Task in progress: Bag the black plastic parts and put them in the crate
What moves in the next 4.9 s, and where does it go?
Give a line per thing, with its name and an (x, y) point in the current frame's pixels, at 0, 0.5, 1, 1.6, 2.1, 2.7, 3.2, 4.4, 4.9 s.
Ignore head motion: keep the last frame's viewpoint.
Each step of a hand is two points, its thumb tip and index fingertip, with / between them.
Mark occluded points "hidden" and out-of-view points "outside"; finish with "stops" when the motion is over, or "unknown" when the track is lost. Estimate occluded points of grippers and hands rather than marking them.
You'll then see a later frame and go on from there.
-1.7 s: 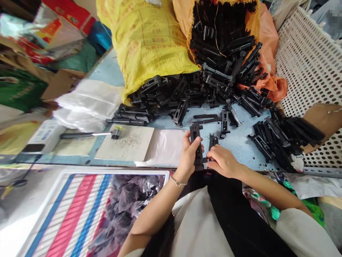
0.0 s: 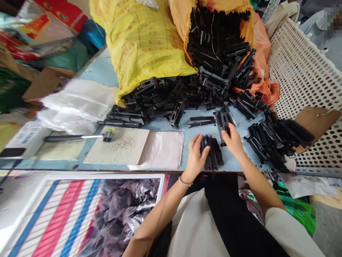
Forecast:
black plastic part: (206, 151) (210, 150) (216, 149) stops
black plastic part: (223, 126) (206, 148) (190, 145) hidden hidden (205, 148) stops
black plastic part: (230, 116) (230, 116) (230, 116) (205, 142) (202, 151) (190, 151) hidden hidden (195, 148)
black plastic part: (202, 121) (202, 121) (202, 121) (202, 121) (202, 121) (200, 121) (195, 140) (195, 152) (192, 167)
left hand: (208, 145)/(203, 135) (211, 145)/(209, 145) unknown
right hand: (222, 131)/(222, 126) (212, 136)/(211, 143) (203, 157)/(204, 161) (219, 141)/(212, 144) (213, 143)/(212, 148) (204, 125)/(201, 122) (207, 140)/(204, 142) (201, 165)/(204, 161) (217, 148)/(217, 139)

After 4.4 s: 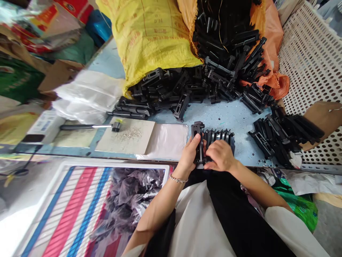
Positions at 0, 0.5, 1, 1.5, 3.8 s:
black plastic part: hidden (200, 138) (200, 138) (200, 138) (182, 139)
black plastic part: (199, 143) (196, 157) (193, 172) (198, 138) hidden
right hand: (205, 156)/(207, 153) (220, 142)/(221, 134) (210, 166)/(204, 161) (206, 146)/(202, 150) (201, 129)/(193, 128)

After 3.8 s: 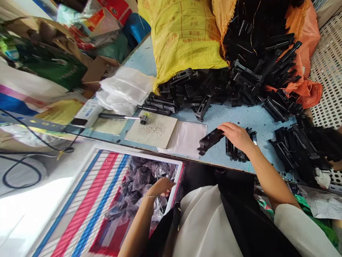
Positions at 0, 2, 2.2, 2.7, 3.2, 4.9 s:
black plastic part: (244, 143) (244, 143) (244, 143) (244, 143) (244, 143) (228, 150)
black plastic part: (231, 148) (218, 147) (214, 132) (215, 140) (210, 142) hidden
right hand: (223, 132)/(215, 130) (226, 139)/(219, 138) (221, 138)/(219, 135) (218, 150)/(218, 152) (212, 150)/(208, 155) (234, 141)/(227, 140)

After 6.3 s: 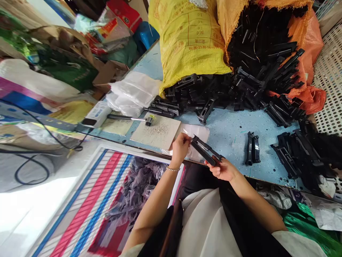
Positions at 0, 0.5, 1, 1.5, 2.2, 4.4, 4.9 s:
black plastic part: (206, 151) (208, 150) (200, 144) hidden hidden hidden hidden
black plastic part: (252, 148) (252, 148) (252, 148) (253, 149) (224, 149) hidden hidden
black plastic part: hidden hidden hidden hidden hidden (232, 156) (239, 172)
left hand: (191, 140)/(190, 139) (189, 141)/(192, 139) (208, 170)/(218, 156) unknown
right hand: (211, 157)/(208, 161) (212, 156)/(207, 161) (206, 157)/(206, 160) (254, 151)/(258, 144) (225, 158)/(222, 157) (243, 146)/(239, 141) (254, 162)/(246, 152)

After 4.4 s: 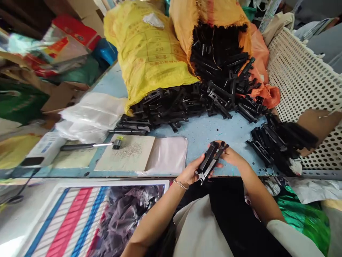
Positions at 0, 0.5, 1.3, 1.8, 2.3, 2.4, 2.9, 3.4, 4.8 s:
black plastic part: (211, 160) (218, 174) (204, 157) (211, 143) (206, 140) (209, 141) (207, 142) (210, 151) (216, 158)
left hand: (204, 153)/(215, 161) (216, 163)/(223, 170) (205, 149)/(207, 150) (218, 143)/(216, 141) unknown
right hand: (219, 148)/(215, 144) (228, 162)/(222, 153) (212, 169)/(213, 176) (220, 163)/(224, 170) (221, 155)/(221, 167) (217, 160)/(219, 164) (214, 163)/(215, 163) (222, 124)/(223, 124) (203, 161)/(208, 158)

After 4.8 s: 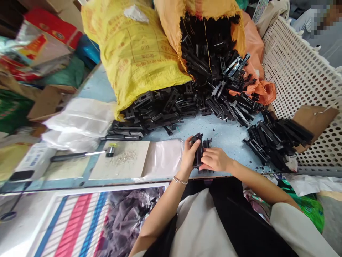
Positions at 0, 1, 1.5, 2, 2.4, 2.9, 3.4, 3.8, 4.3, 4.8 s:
black plastic part: (197, 151) (203, 152) (207, 153) stops
black plastic part: hidden (206, 149) (198, 148) (203, 141) (294, 127) hidden hidden hidden hidden hidden
black plastic part: hidden hidden hidden hidden hidden (223, 112) (205, 135) (209, 148) (192, 142) (199, 159)
black plastic part: hidden hidden hidden hidden hidden hidden (225, 113) (225, 113) (225, 113) (218, 122)
left hand: (197, 139)/(195, 137) (212, 147)/(208, 141) (201, 141)/(201, 143) (205, 140)/(201, 135) (217, 146)/(213, 138) (215, 148)/(213, 140) (204, 132)/(206, 133) (210, 142)/(217, 143) (197, 142)/(189, 134) (200, 152)/(195, 146)
right hand: (199, 164)/(204, 160) (212, 132)/(211, 141) (200, 171)/(204, 166) (205, 161)/(202, 148) (292, 137)/(298, 130) (226, 120)/(229, 116) (219, 138)/(214, 141) (213, 127)/(215, 130) (204, 149)/(204, 157) (223, 124)/(217, 131)

